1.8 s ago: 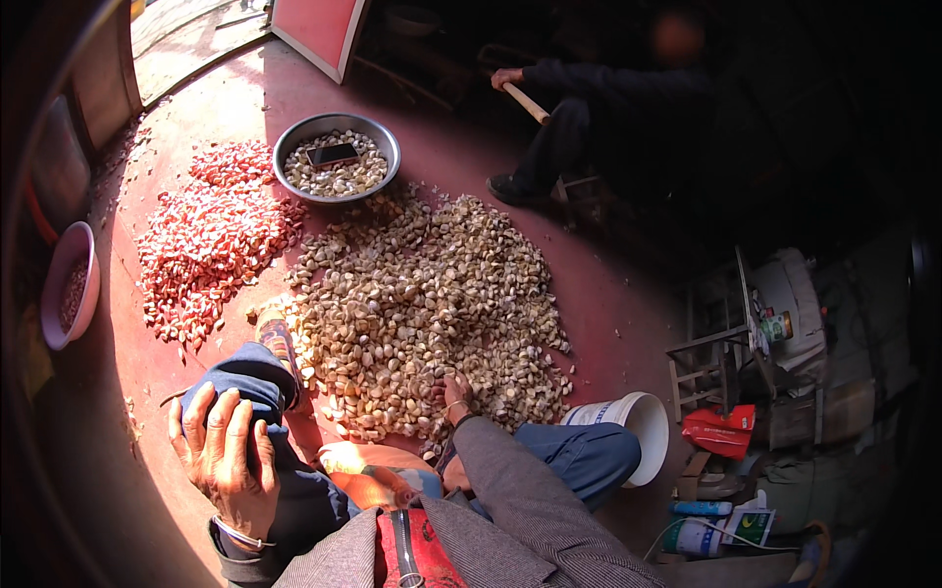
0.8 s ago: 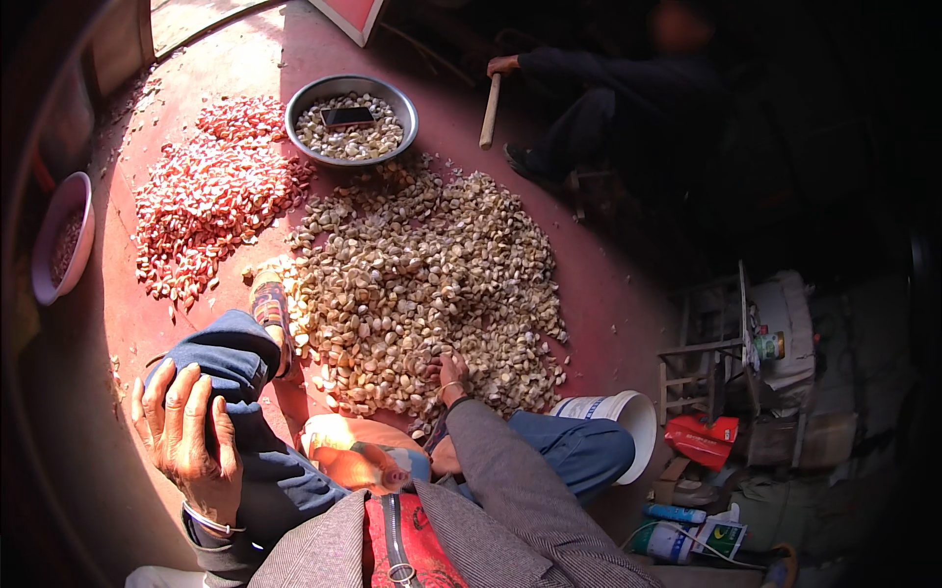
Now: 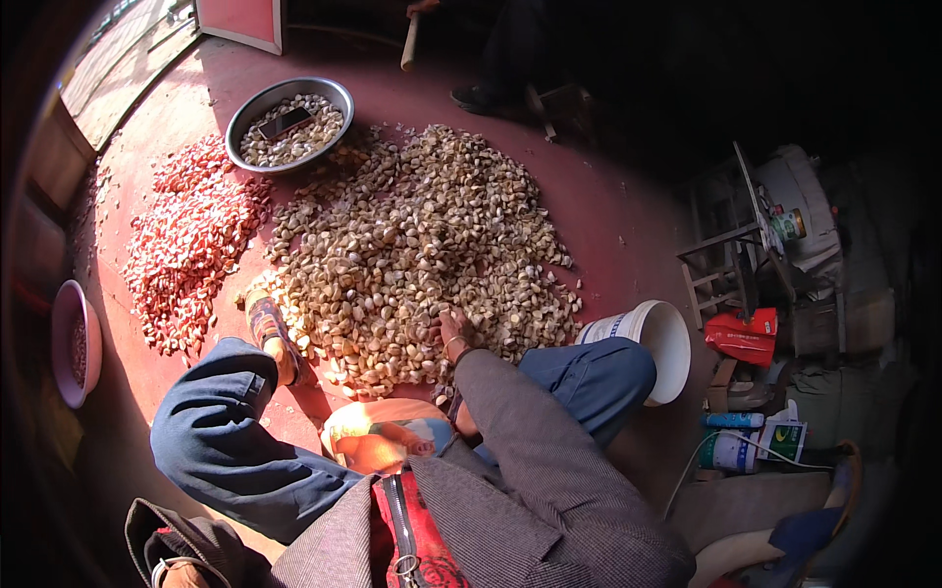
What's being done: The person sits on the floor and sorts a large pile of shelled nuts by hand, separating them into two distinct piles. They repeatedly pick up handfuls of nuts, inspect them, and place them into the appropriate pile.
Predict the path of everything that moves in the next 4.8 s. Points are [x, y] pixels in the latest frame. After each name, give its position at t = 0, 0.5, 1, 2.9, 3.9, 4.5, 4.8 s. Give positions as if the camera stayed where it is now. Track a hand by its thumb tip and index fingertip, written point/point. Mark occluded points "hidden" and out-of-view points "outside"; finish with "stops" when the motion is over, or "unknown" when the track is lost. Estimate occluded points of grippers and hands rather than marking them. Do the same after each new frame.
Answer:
left hand: [385, 535]/[374, 483] [378, 482]/[370, 442] [380, 467]/[378, 429] [475, 474]/[489, 426] [381, 430]/[404, 370] [389, 431]/[410, 377] [373, 440]/[402, 388]
right hand: [441, 312]/[453, 304] [442, 313]/[450, 306] [438, 311]/[443, 308] [449, 303]/[451, 285] [440, 237]/[436, 225] [419, 254]/[421, 246] [410, 257]/[410, 252]

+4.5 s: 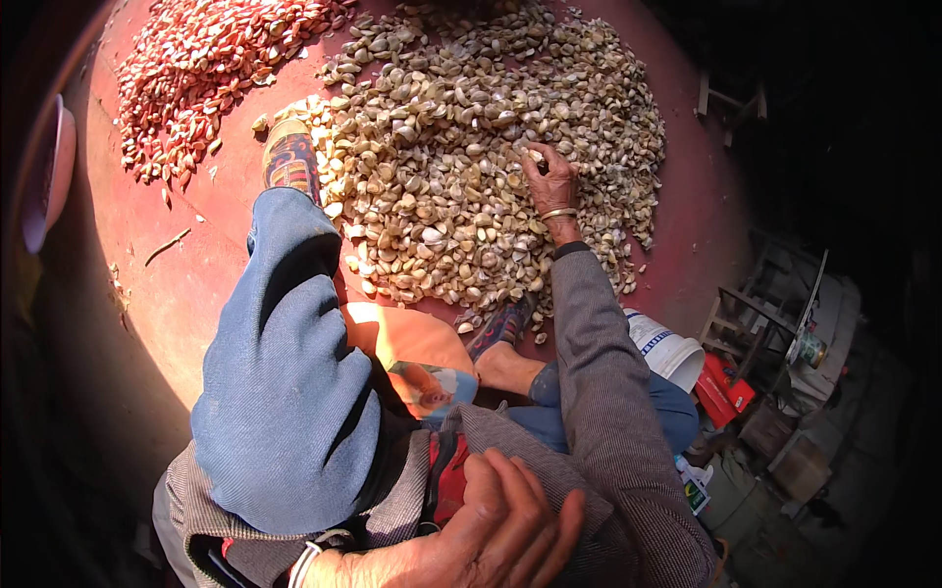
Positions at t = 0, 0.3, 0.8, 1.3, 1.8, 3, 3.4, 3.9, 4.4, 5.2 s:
pale nut or clove: [536, 156] [525, 158] [480, 191] [731, 294] hidden hidden hidden hidden hidden hidden
left hand: [511, 533]/[563, 485] [495, 549]/[550, 498] [437, 550]/[493, 515] [382, 484]/[436, 463] [335, 426]/[352, 382] [198, 490]/[188, 495] [183, 446]/[159, 422] [192, 447]/[166, 421] [185, 443]/[167, 427] [234, 461]/[214, 458]
right hand: [523, 157]/[529, 148] [514, 157]/[516, 149] [465, 196]/[475, 191] [720, 291]/[717, 283] [691, 368]/[688, 365] [617, 243]/[606, 237] [527, 221]/[524, 211] [516, 210]/[523, 207] [520, 210]/[523, 221] [498, 215]/[502, 205]

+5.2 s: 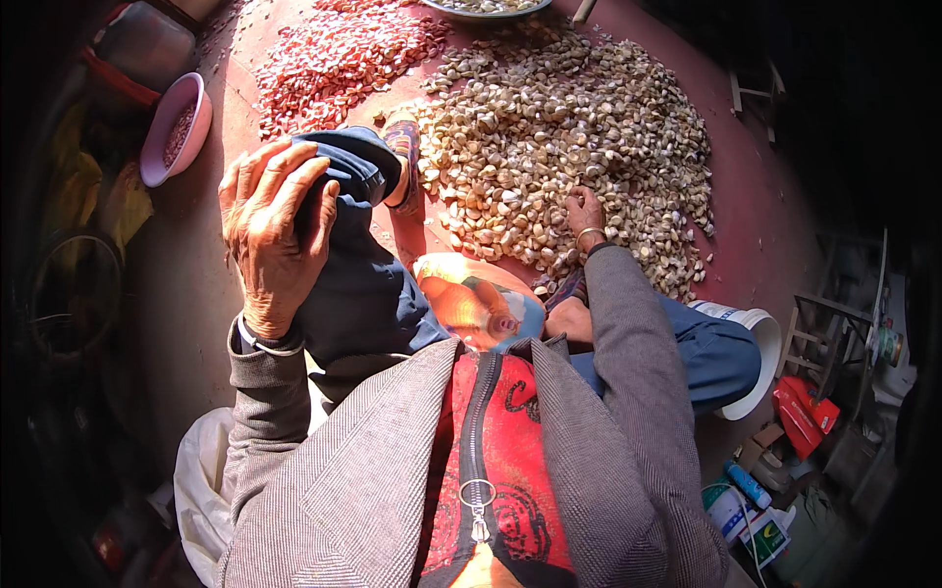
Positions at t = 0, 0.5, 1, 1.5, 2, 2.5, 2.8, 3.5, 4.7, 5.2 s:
pile of pale nuts or cloves: [567, 159] [567, 159] [567, 159] [566, 150] [550, 139] [570, 151] [577, 159] [568, 161] [574, 135] [590, 184]
left hand: [325, 184]/[319, 160] [333, 121]/[339, 119] [379, 139]/[376, 136] [436, 137]/[435, 115] [415, 152]/[407, 135] [459, 201]/[465, 170] [460, 198]/[474, 166] [431, 181]/[431, 174] stops
right hand: [568, 199]/[572, 194] [436, 211]/[429, 204] [436, 217]/[431, 214] [492, 171]/[499, 166] [447, 131]/[446, 118] [505, 173]/[490, 155] [593, 190]/[585, 180] [470, 124]/[458, 109] [441, 89]/[438, 76] [558, 125]/[559, 115]

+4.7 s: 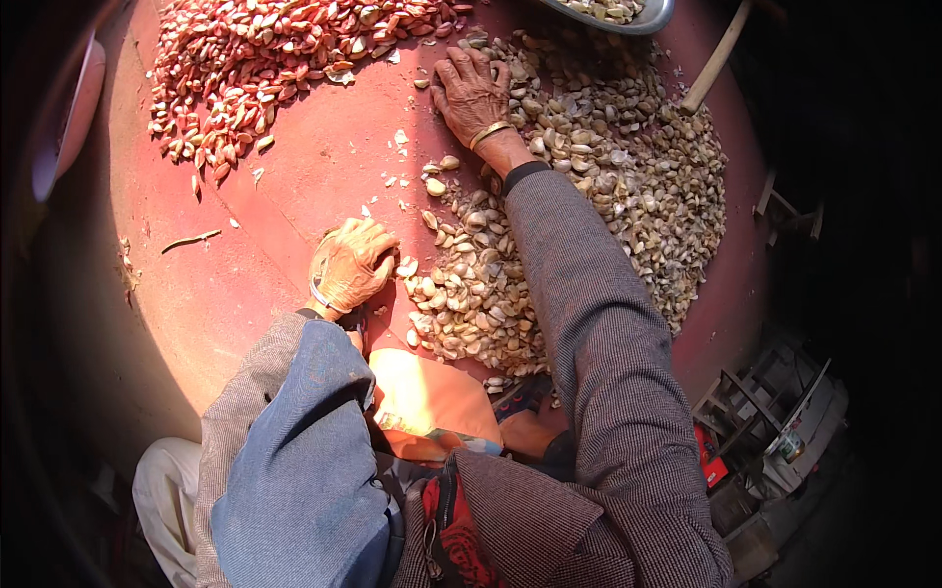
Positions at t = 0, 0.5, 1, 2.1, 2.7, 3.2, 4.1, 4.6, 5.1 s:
pile of pale nuts or cloves: [589, 198] [575, 239] [585, 244] [574, 252] [577, 253] [581, 241] [570, 248] [561, 244] [561, 244]
left hand: [391, 255]/[392, 245] [389, 252]/[392, 242] [387, 247]/[392, 235] [384, 242]/[394, 223] [383, 240]/[396, 220] [388, 240]/[397, 224] [385, 244]/[396, 222] [350, 216]/[360, 187] [375, 229]/[387, 204]
right hand: [437, 86]/[439, 65] [580, 192]/[585, 176] [457, 291]/[451, 268] [586, 309]/[582, 295] [463, 353]/[461, 349] [564, 312]/[560, 296] [474, 261]/[470, 250] [383, 272]/[378, 251] [508, 329]/[509, 324]

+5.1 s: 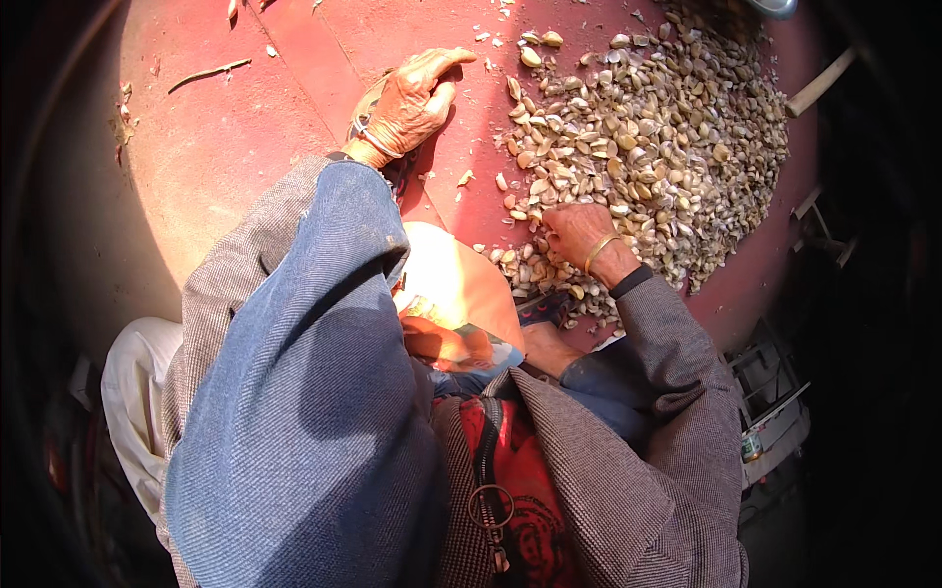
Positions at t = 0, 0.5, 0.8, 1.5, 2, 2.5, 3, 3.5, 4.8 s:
left hand: [448, 82]/[472, 58] [460, 90]/[481, 66] [453, 87]/[478, 66] [484, 146]/[492, 153] [475, 162]/[475, 163] [479, 147]/[478, 153] [479, 134]/[480, 147] [498, 113]/[498, 137] [499, 120]/[502, 136]
right hand: [553, 232]/[555, 227] [467, 187]/[471, 180] [495, 176]/[501, 177] [520, 120]/[523, 103] [568, 213]/[569, 205] [567, 168]/[568, 161] [508, 150]/[510, 139] [513, 150]/[511, 136] [554, 106]/[561, 103]

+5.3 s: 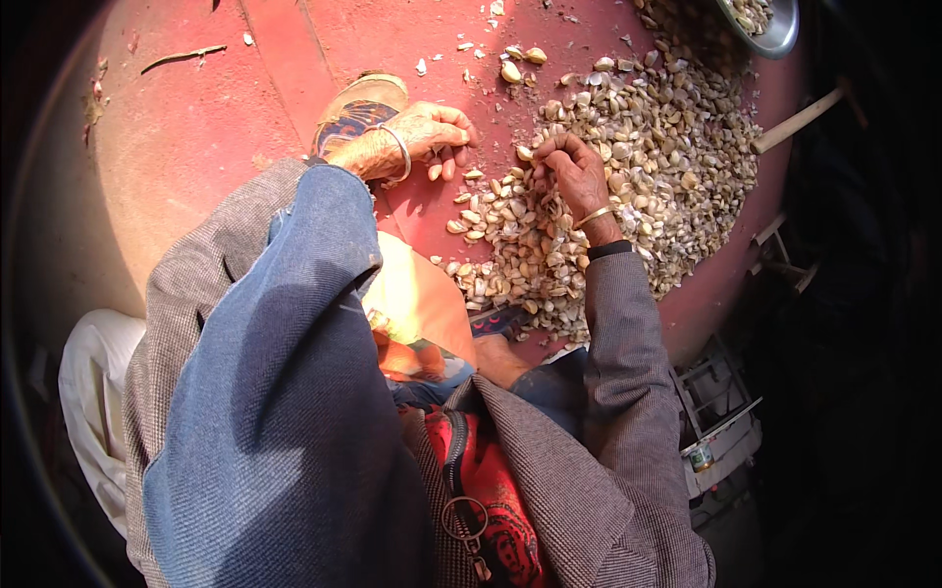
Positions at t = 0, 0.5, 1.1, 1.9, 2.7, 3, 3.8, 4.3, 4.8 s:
large cream nut or clove: [511, 71] [511, 71] [511, 71] [516, 76] [594, 151] hidden hidden hidden hidden
small pale nut or clove: hidden hidden hidden hidden hidden hidden [537, 159] [489, 144] [475, 157]
left hand: [465, 136]/[470, 145] [463, 142]/[472, 147] [463, 142]/[473, 147] [464, 144]/[473, 150] [462, 146]/[472, 150] [460, 144]/[471, 150] [461, 144]/[472, 150] [477, 139]/[475, 157] [473, 157]/[466, 169]
right hand: [548, 154]/[537, 154] [550, 86]/[542, 76] [591, 169]/[577, 165] [501, 75]/[521, 71] [593, 152]/[583, 138] [529, 162]/[534, 153] [532, 162]/[540, 156] [503, 152]/[504, 141] [498, 175]/[491, 158]

